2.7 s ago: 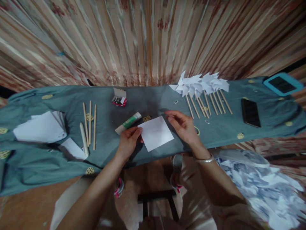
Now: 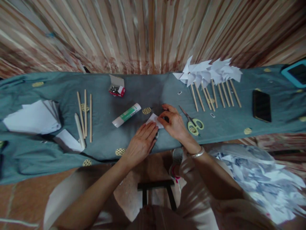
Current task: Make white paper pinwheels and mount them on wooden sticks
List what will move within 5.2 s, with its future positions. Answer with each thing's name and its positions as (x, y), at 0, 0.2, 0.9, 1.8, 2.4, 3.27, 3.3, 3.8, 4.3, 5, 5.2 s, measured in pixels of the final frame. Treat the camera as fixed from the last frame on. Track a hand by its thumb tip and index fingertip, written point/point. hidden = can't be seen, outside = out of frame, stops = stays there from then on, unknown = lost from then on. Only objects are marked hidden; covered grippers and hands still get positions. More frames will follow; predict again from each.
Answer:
white paper square: (154, 122) (154, 122) (153, 122) (156, 124) (154, 125) (158, 123) (158, 123) (158, 123) (158, 130) (156, 132) (154, 133)
left hand: (156, 140)/(158, 128) (156, 140)/(158, 128) (156, 140)/(158, 128) (155, 145)/(155, 130) (142, 146)/(142, 134) (151, 149)/(152, 135) (151, 149)/(151, 135) (148, 143)/(151, 131) (152, 138)/(162, 127) (150, 142)/(153, 138) (149, 144)/(151, 142)
right hand: (159, 118)/(158, 120) (159, 118)/(158, 120) (158, 120)/(159, 119) (160, 127)/(160, 119) (168, 127)/(166, 121) (174, 127)/(166, 120) (174, 127)/(167, 120) (166, 128)/(165, 121) (160, 136)/(159, 137) (168, 137)/(160, 137) (165, 139)/(162, 140)

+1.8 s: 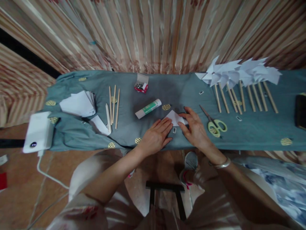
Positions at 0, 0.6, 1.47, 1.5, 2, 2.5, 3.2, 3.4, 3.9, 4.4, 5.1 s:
white paper square: (175, 119) (173, 120) (176, 119) (176, 119) (176, 118) (177, 123) (175, 126) (173, 126) (169, 127) stops
left hand: (172, 139)/(173, 125) (159, 138)/(159, 127) (167, 143)/(169, 129) (167, 143)/(169, 129) (166, 136)/(169, 124) (171, 130)/(183, 120) (168, 135)/(171, 132) (167, 137)/(169, 135) (162, 134)/(165, 132) (161, 135)/(164, 122) (159, 134)/(165, 130)
right hand: (179, 122)/(178, 115) (187, 124)/(184, 118) (192, 124)/(185, 117) (193, 124)/(185, 117) (184, 124)/(184, 118) (178, 130)/(177, 131) (187, 133)/(178, 131) (183, 134)/(180, 134) (179, 128)/(178, 129) (177, 124)/(175, 126) (174, 122)/(175, 125)

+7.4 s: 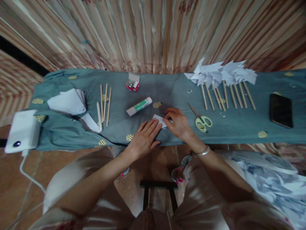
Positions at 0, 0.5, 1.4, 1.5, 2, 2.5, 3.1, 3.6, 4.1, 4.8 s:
left hand: (159, 141)/(161, 125) (160, 142)/(161, 126) (157, 141)/(161, 126) (156, 140)/(160, 125) (156, 138)/(161, 125) (157, 138)/(160, 125) (155, 139)/(160, 125) (151, 140)/(156, 126) (146, 143)/(151, 129) (145, 146)/(148, 131)
right hand: (164, 119)/(165, 121) (163, 118)/(164, 120) (162, 124)/(162, 116) (162, 124)/(162, 116) (161, 124)/(163, 113) (163, 123)/(163, 113) (171, 122)/(169, 117) (172, 121)/(168, 118) (174, 121)/(169, 119) (169, 121)/(167, 118)

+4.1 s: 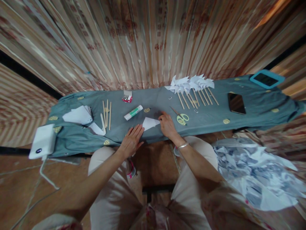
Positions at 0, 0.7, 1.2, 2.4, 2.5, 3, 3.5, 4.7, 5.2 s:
white paper square: (150, 123) (148, 124) (148, 124) (146, 120) (147, 119) (152, 115) (151, 117) (146, 110) (142, 105)
scissors with light green handles: (180, 116) (180, 116) (180, 116) (180, 116) (180, 116) (180, 116) (180, 116) (179, 116) (162, 113)
left hand: (142, 140)/(144, 129) (141, 142)/(142, 130) (141, 142)/(142, 130) (137, 121)/(139, 122) (140, 120)/(143, 126) (147, 117)/(151, 123) (150, 120)/(149, 123) (145, 108)/(143, 112) (143, 106)/(140, 109)
right hand: (162, 121)/(158, 120) (158, 121)/(156, 119) (158, 122)/(156, 121) (158, 121)/(158, 120) (158, 121)/(159, 120) (162, 118)/(163, 117) (161, 116)/(163, 116) (181, 119)/(182, 116) (163, 117)/(164, 115)

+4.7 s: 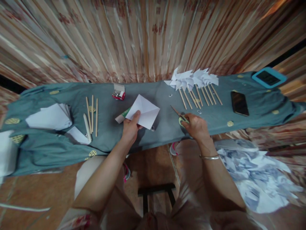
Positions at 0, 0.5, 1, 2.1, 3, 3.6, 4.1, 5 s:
white paper square: (143, 112) (138, 105) (132, 103) (136, 105) (139, 107) (141, 107) (142, 109) (143, 109)
scissors with light green handles: (181, 118) (164, 116) (156, 129) stops
left hand: (142, 110)/(139, 114) (139, 108)/(136, 110) (132, 107)/(129, 107) (136, 111)/(135, 109) (139, 112)/(138, 111) (140, 113)/(139, 111) (141, 113)/(141, 112) (141, 111)/(140, 112)
right hand: (183, 121)/(184, 118) (165, 122)/(165, 117) (159, 130)/(151, 131) (156, 136)/(150, 134) stops

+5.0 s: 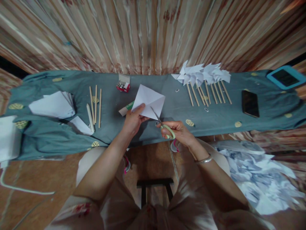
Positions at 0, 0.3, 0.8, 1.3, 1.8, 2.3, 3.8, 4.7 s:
white paper square: (149, 102) (149, 102) (150, 103) (149, 103) (147, 102) (155, 110) (168, 104) (151, 83)
scissors with light green handles: (162, 124) (162, 124) (162, 124) (162, 124) (164, 127) (186, 111) (185, 105) (168, 119)
left hand: (146, 104)/(145, 105) (146, 105)/(145, 105) (147, 105)/(146, 106) (147, 105)/(145, 105) (145, 104)/(143, 104) (154, 110)/(152, 109) (173, 112)/(170, 108) (159, 88)/(151, 88)
right hand: (161, 131)/(157, 128) (160, 131)/(157, 128) (161, 130)/(158, 129) (160, 131)/(158, 129) (164, 133)/(159, 131) (182, 115)/(178, 114) (176, 107)/(178, 105) (164, 125)/(158, 121)

